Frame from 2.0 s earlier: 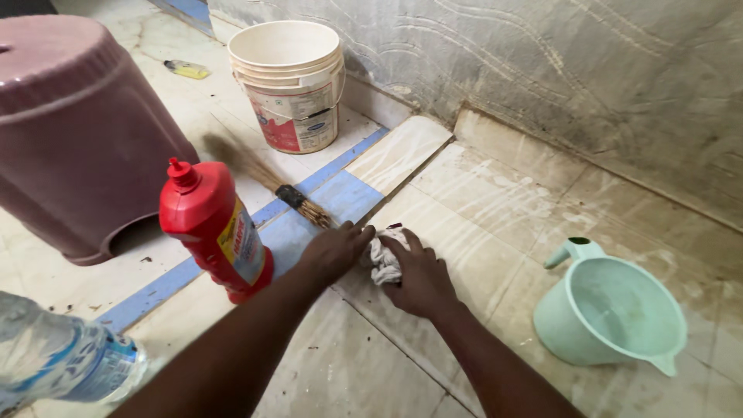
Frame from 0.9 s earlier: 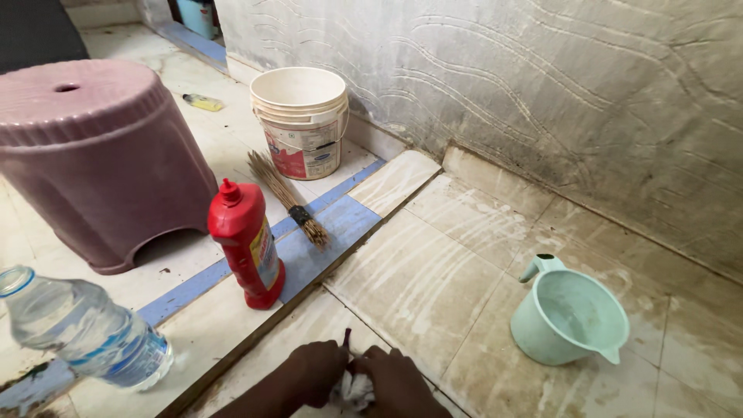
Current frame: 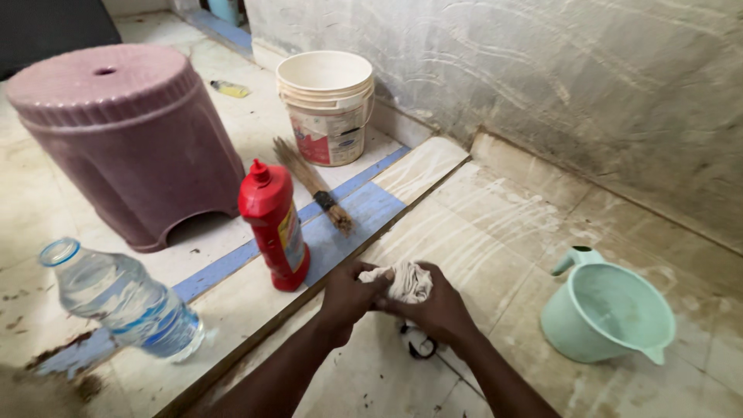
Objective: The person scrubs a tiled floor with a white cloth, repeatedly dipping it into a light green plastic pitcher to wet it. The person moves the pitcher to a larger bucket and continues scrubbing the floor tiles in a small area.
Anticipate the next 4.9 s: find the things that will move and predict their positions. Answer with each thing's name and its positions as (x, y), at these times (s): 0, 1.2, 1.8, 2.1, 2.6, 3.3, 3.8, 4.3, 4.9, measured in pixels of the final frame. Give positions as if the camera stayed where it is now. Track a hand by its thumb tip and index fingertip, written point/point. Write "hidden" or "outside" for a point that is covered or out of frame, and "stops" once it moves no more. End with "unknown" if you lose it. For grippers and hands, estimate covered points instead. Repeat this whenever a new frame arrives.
white cloth: (405, 284) (316, 316) (377, 258) (329, 285) (340, 329) (401, 295) (412, 293) (459, 230) (431, 232)
left hand: (390, 276)/(387, 278) (304, 239)/(275, 211) (300, 247)/(279, 229) (303, 252)/(284, 235) (308, 257)/(271, 244) (421, 335)/(387, 262) (403, 314)/(408, 275) (464, 249)/(452, 207) (443, 233)/(429, 219)
right hand: (384, 303)/(409, 278) (324, 340)/(322, 308) (384, 270)/(394, 248) (341, 304)/(339, 285) (338, 357)/(342, 318) (434, 331)/(436, 297) (547, 324)/(525, 287) (510, 279)/(504, 211) (467, 246)/(456, 221)

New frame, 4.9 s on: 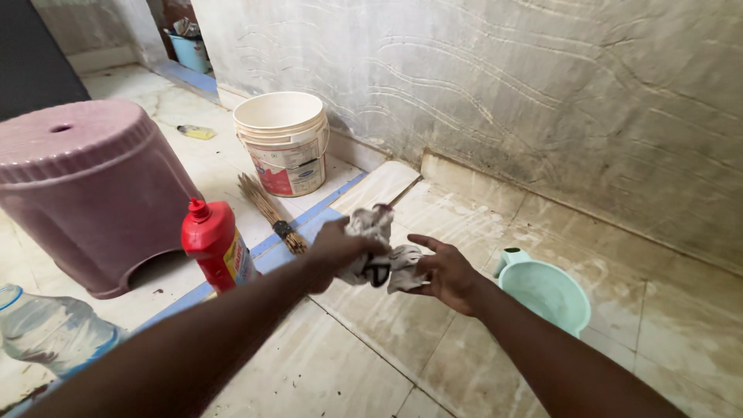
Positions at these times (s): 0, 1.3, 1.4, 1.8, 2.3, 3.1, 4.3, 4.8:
white cloth: (377, 250) (423, 295) (421, 299) (419, 329) (422, 373) (441, 364) (443, 315) (447, 361)
left hand: (385, 250)/(376, 236) (416, 317)/(407, 284) (408, 319)/(406, 288) (397, 346)/(406, 322) (393, 390)/(408, 365) (418, 376)/(420, 343) (438, 321)/(430, 304) (430, 371)/(428, 351)
right hand: (411, 260)/(405, 237) (416, 318)/(420, 278) (414, 325)/(419, 284) (412, 356)/(417, 313) (419, 410)/(422, 354) (441, 402)/(442, 347) (441, 334)/(445, 297) (446, 387)/(445, 343)

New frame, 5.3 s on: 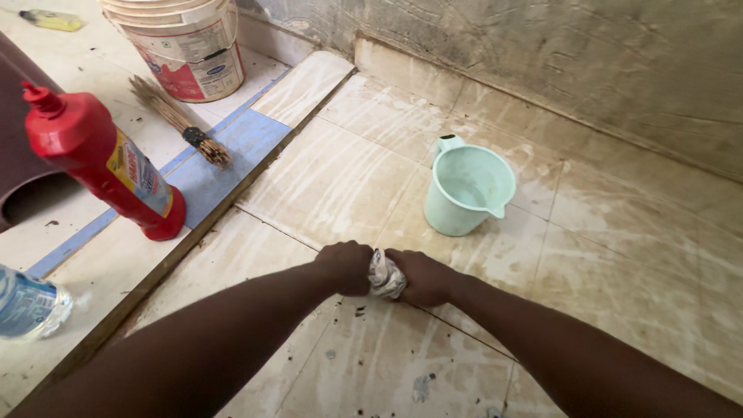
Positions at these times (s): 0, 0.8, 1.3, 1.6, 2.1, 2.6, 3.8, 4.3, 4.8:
white cloth: (384, 275) (394, 219) (382, 195) (382, 196) (391, 236) (415, 282) (584, 272) (604, 263) (634, 233)
left hand: (364, 287)/(363, 269) (370, 222)/(371, 201) (364, 197)/(361, 180) (369, 196)/(364, 183) (379, 245)/(374, 223) (393, 293)/(396, 264) (543, 274)/(552, 245) (560, 261)/(569, 235) (582, 227)/(593, 200)
right hand: (385, 297)/(379, 263) (407, 242)/(395, 194) (396, 193)/(383, 167) (394, 194)/(382, 173) (400, 238)/(390, 211) (418, 296)/(415, 252) (627, 300)/(592, 246) (648, 288)/(616, 233) (663, 257)/(640, 207)

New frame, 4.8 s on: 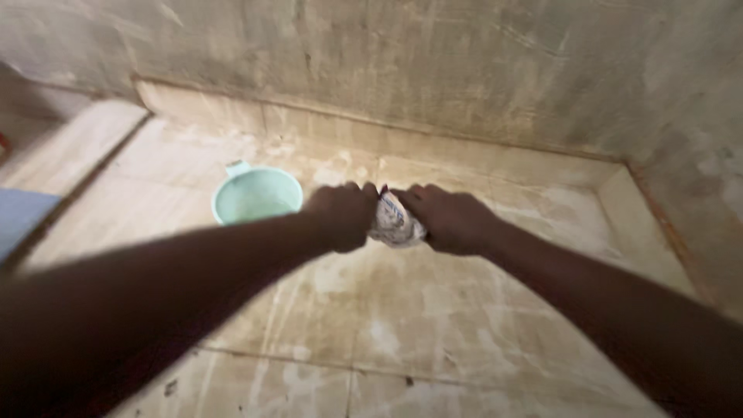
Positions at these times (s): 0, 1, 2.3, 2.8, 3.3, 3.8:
white cloth: (396, 221) (402, 243) (403, 366) (409, 345) (387, 236) (390, 238)
left hand: (355, 228)/(359, 199) (384, 251)/(380, 231) (386, 387)/(378, 344) (383, 360)/(380, 318) (372, 271)/(370, 207) (397, 266)/(370, 230)
right hand: (421, 235)/(391, 196) (411, 259)/(403, 225) (413, 394)/(401, 343) (417, 378)/(408, 320) (394, 280)/(392, 213) (381, 266)/(389, 234)

